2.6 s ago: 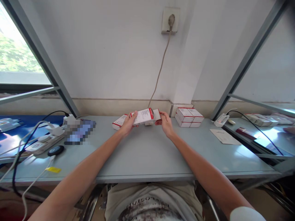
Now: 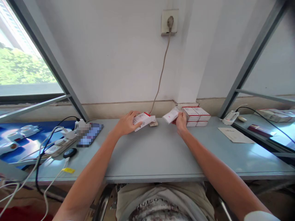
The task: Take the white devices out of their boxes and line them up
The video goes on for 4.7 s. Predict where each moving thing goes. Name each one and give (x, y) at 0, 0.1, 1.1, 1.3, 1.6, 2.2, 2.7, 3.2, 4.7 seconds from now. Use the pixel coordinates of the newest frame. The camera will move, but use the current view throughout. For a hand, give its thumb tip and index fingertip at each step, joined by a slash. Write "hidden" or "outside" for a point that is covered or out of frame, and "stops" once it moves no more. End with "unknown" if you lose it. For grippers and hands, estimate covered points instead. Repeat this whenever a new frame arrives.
white and red box: (143, 120) (142, 121) (138, 125) (137, 124) (135, 124) (135, 123) stops
small white device: (171, 115) (170, 117) (167, 122) (166, 123) (167, 122) (166, 123) (166, 122) (166, 123) (154, 123)
clear plastic bag: (172, 114) (171, 115) (167, 120) (167, 121) (167, 121) (167, 121) (167, 121) (167, 121) (155, 120)
left hand: (142, 123)/(142, 114) (141, 123)/(140, 115) (141, 125)/(135, 120) (140, 122)/(135, 118) (138, 127)/(133, 121) (133, 131)/(132, 120) (131, 131)/(134, 119) (130, 130)/(133, 120) (155, 129)/(154, 117)
right hand: (179, 111)/(176, 113) (177, 112)/(175, 114) (172, 117)/(171, 119) (172, 117)/(170, 119) (172, 117)/(170, 119) (172, 117)/(170, 119) (170, 116)/(170, 119) (171, 117)/(170, 119) (160, 115)/(161, 119)

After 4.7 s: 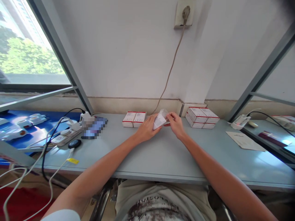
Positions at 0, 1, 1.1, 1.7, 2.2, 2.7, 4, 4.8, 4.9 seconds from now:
small white device: (159, 121) (159, 121) (158, 121) (157, 120) (174, 115) (174, 122) (172, 121) (169, 119) (169, 119)
clear plastic bag: (161, 118) (161, 120) (160, 120) (160, 118) (160, 122) (166, 133) (163, 134) stops
left hand: (160, 127)/(160, 115) (155, 127)/(159, 114) (155, 127)/(158, 114) (155, 126)/(157, 113) (152, 128)/(156, 119) (164, 139)/(167, 126) (161, 129)/(161, 120) (164, 131)/(164, 120) (164, 130)/(164, 119)
right hand: (166, 114)/(167, 118) (165, 119)/(165, 120) (165, 118)/(165, 120) (164, 119)/(163, 121) (182, 109)/(181, 114) (180, 115)/(179, 117) (173, 119)/(173, 117) (170, 121)/(171, 116) (169, 121)/(170, 116)

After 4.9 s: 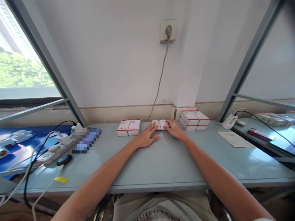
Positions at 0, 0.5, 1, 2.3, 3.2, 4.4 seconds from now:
white and red box: (190, 116) (190, 116) (188, 116) (164, 116) (154, 122) (147, 120)
left hand: (159, 136)/(158, 125) (158, 143)/(159, 141) (157, 142)/(155, 141) (156, 132)/(155, 124) (145, 119)/(147, 121) (136, 115)/(142, 122)
right hand: (164, 126)/(165, 121) (170, 121)/(170, 117) (184, 115)/(187, 111) (160, 123)/(170, 108) (163, 115)/(162, 121) (161, 121)/(158, 116)

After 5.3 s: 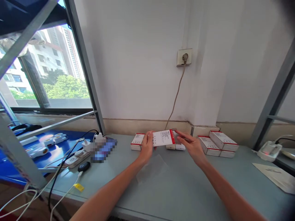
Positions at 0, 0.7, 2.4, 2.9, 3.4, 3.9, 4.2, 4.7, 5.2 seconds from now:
white and red box: (163, 138) (164, 140) (164, 137) (141, 132) (140, 135) (138, 136) stops
small white device: hidden hidden (183, 136) (189, 137) (188, 138) (171, 145) (168, 144) stops
clear plastic bag: hidden hidden (185, 136) (190, 137) (189, 139) (172, 144) (171, 143) stops
left hand: (152, 132)/(156, 135) (153, 131)/(157, 135) (161, 144)/(161, 130) (141, 134)/(136, 129) (145, 136)/(137, 130) (173, 155)/(170, 139) (170, 152)/(168, 139) (168, 152)/(168, 138) (166, 149)/(167, 136)
right hand: (178, 137)/(175, 131) (177, 138)/(176, 136) (193, 131)/(193, 135) (199, 136)/(199, 138) (198, 135)/(198, 138) (175, 138)/(177, 142) (176, 138)/(178, 141) (174, 140)/(173, 141) (176, 140)/(173, 141)

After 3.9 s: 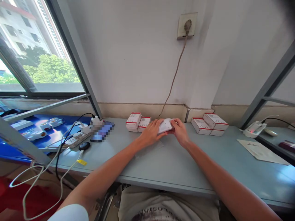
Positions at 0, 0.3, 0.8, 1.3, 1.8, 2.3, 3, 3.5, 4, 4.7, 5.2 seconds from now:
small white device: (165, 126) (163, 126) (162, 126) (160, 125) (159, 126) (171, 125) (183, 118) (189, 117) (186, 121) (184, 127) (182, 127)
clear plastic bag: (167, 125) (166, 125) (164, 125) (164, 124) (162, 126) (165, 125) (157, 139) (151, 147) stops
left hand: (168, 134)/(165, 120) (164, 132)/(163, 120) (163, 132)/(163, 120) (161, 130)/(162, 118) (160, 131)/(162, 119) (164, 129)/(161, 121) (156, 147)/(153, 132) (159, 157)/(162, 143) (165, 134)/(167, 130) (165, 138)/(167, 128) (163, 136)/(166, 131)
right hand: (170, 119)/(171, 123) (171, 119)/(173, 122) (169, 122)/(168, 122) (171, 121)/(168, 123) (166, 124)/(170, 131) (175, 117)/(177, 123) (190, 117)/(190, 120) (198, 114)/(196, 119) (197, 112)/(195, 117) (185, 120)/(188, 119) (183, 123)/(185, 122)

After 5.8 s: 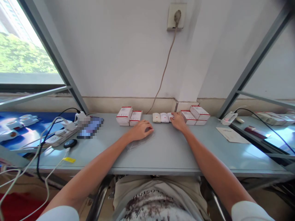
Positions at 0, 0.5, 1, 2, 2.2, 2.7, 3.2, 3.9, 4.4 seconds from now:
white and red box: (200, 113) (200, 113) (197, 112) (157, 114) (157, 115) (152, 116) (151, 114) (147, 111) (151, 115)
left hand: (154, 130)/(152, 131) (153, 128)/(154, 129) (153, 125)/(155, 125) (158, 126)/(152, 111) (150, 118)/(151, 112) (155, 122)/(148, 110) (153, 121)/(147, 110) (149, 117)/(142, 106) (152, 122)/(146, 108)
right hand: (172, 117)/(171, 113) (194, 111)/(202, 106) (195, 114)/(202, 110) (156, 115)/(159, 108) (162, 110)/(161, 108) (160, 110)/(162, 114) (163, 111)/(164, 111) (161, 114)/(159, 112) (161, 112)/(159, 109)

